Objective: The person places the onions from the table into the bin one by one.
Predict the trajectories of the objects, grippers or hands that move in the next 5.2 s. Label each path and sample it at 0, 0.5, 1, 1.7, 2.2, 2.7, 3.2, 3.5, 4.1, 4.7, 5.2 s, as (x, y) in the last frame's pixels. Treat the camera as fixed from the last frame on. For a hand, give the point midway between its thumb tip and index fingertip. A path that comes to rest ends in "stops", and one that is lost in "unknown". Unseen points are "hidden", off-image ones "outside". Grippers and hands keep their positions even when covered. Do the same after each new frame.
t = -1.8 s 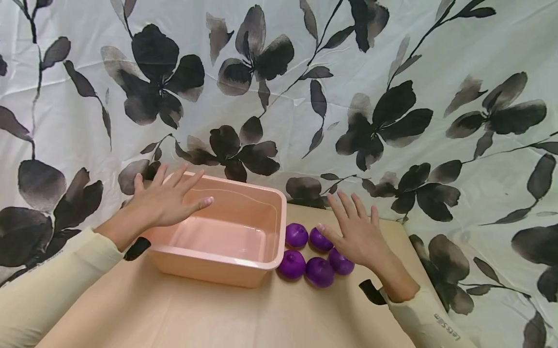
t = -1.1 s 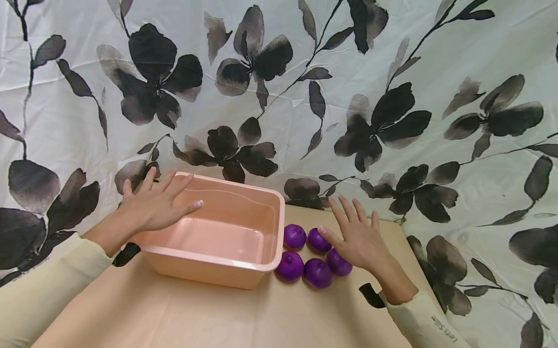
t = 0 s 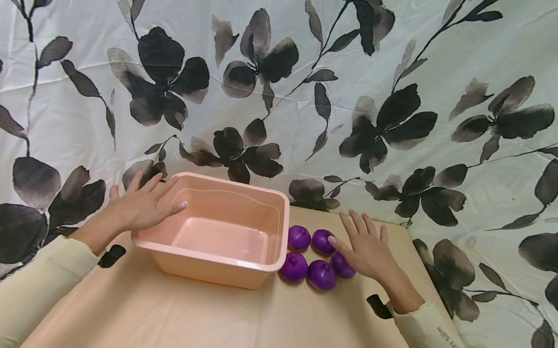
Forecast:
purple onion: (344, 265) (344, 265) (344, 265) (344, 265) (343, 260) (345, 259) (345, 258) (346, 256) (350, 251) (340, 240) (328, 233)
left hand: (186, 189) (181, 190) (167, 192) (165, 197) stops

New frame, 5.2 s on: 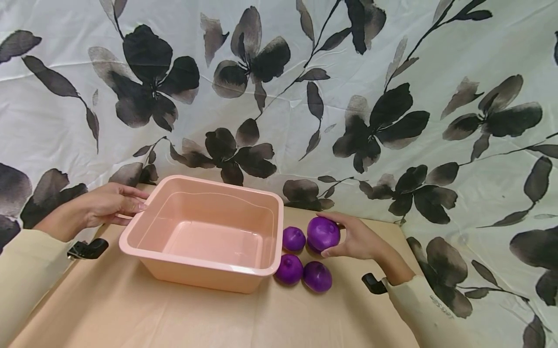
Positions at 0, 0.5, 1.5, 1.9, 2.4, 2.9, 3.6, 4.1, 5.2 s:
purple onion: (323, 234) (311, 227) (292, 215) (278, 212) (255, 210) (230, 204) (203, 198) (190, 204) (183, 222)
right hand: (326, 236) (313, 229) (294, 216) (281, 214) (258, 213) (233, 206) (205, 199) (192, 205) (187, 224)

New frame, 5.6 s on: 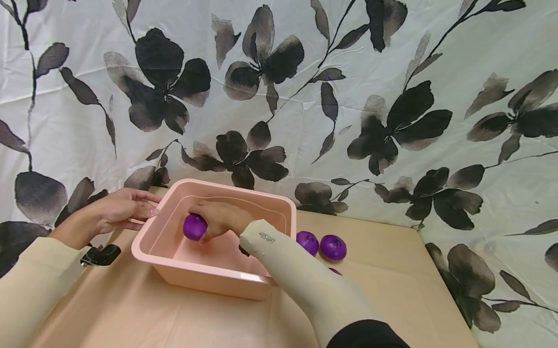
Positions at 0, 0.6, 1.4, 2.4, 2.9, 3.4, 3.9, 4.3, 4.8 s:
purple onion: (195, 227) (207, 233) stops
purple onion: (335, 273) (335, 273) (335, 273) (335, 273) (335, 273) (338, 278) (339, 275) (342, 271) (344, 262)
right hand: (200, 230) (201, 230) (255, 217) (348, 266) (338, 281) (333, 280) (334, 277) (335, 273) (335, 263)

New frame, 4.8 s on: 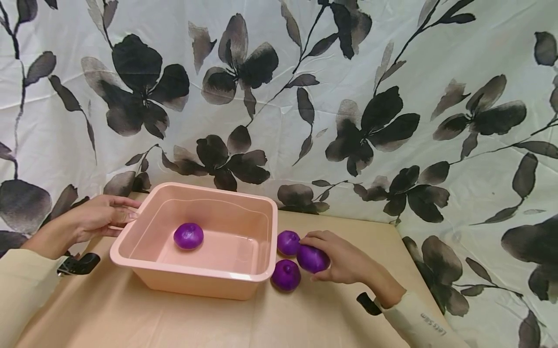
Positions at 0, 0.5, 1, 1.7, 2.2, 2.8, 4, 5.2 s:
purple onion: (313, 258) (307, 250) (289, 243) (252, 237) (226, 231) (192, 226) (163, 243) (169, 260)
right hand: (312, 262) (307, 256) (288, 249) (252, 241) (225, 239) (192, 232) (166, 251) (181, 237)

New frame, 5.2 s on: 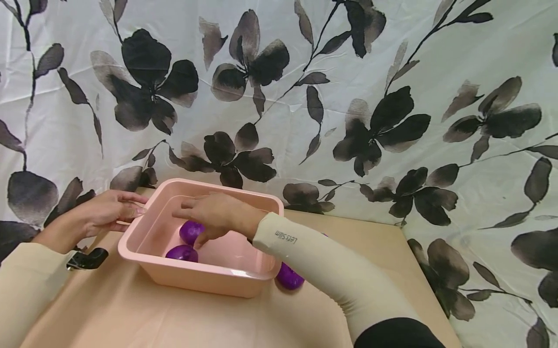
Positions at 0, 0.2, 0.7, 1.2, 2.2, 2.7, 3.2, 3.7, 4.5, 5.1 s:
purple onion: (322, 247) (322, 247) (322, 247) (322, 247) (322, 245) (320, 244) (325, 239) (323, 230) (303, 221) (280, 216)
right hand: (189, 234) (210, 220) (284, 210) (324, 228) (324, 244) (322, 244) (326, 240) (324, 230) (303, 222) (281, 220)

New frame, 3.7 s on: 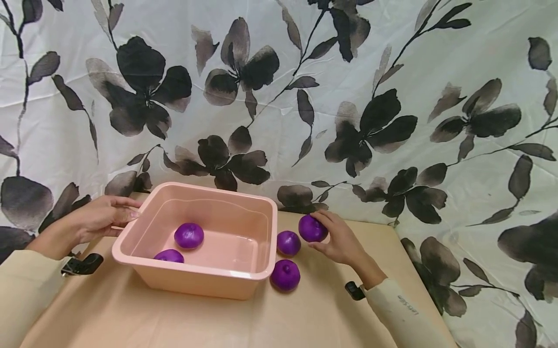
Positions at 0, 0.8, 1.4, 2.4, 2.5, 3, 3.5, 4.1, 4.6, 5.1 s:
purple onion: (313, 228) (292, 218) (269, 214) (216, 208) (212, 208) (196, 214) (193, 227) (192, 243) (192, 253) (192, 259)
right hand: (317, 230) (295, 222) (273, 219) (216, 217) (212, 217) (195, 221) (195, 231) (196, 249) (198, 258) (195, 265)

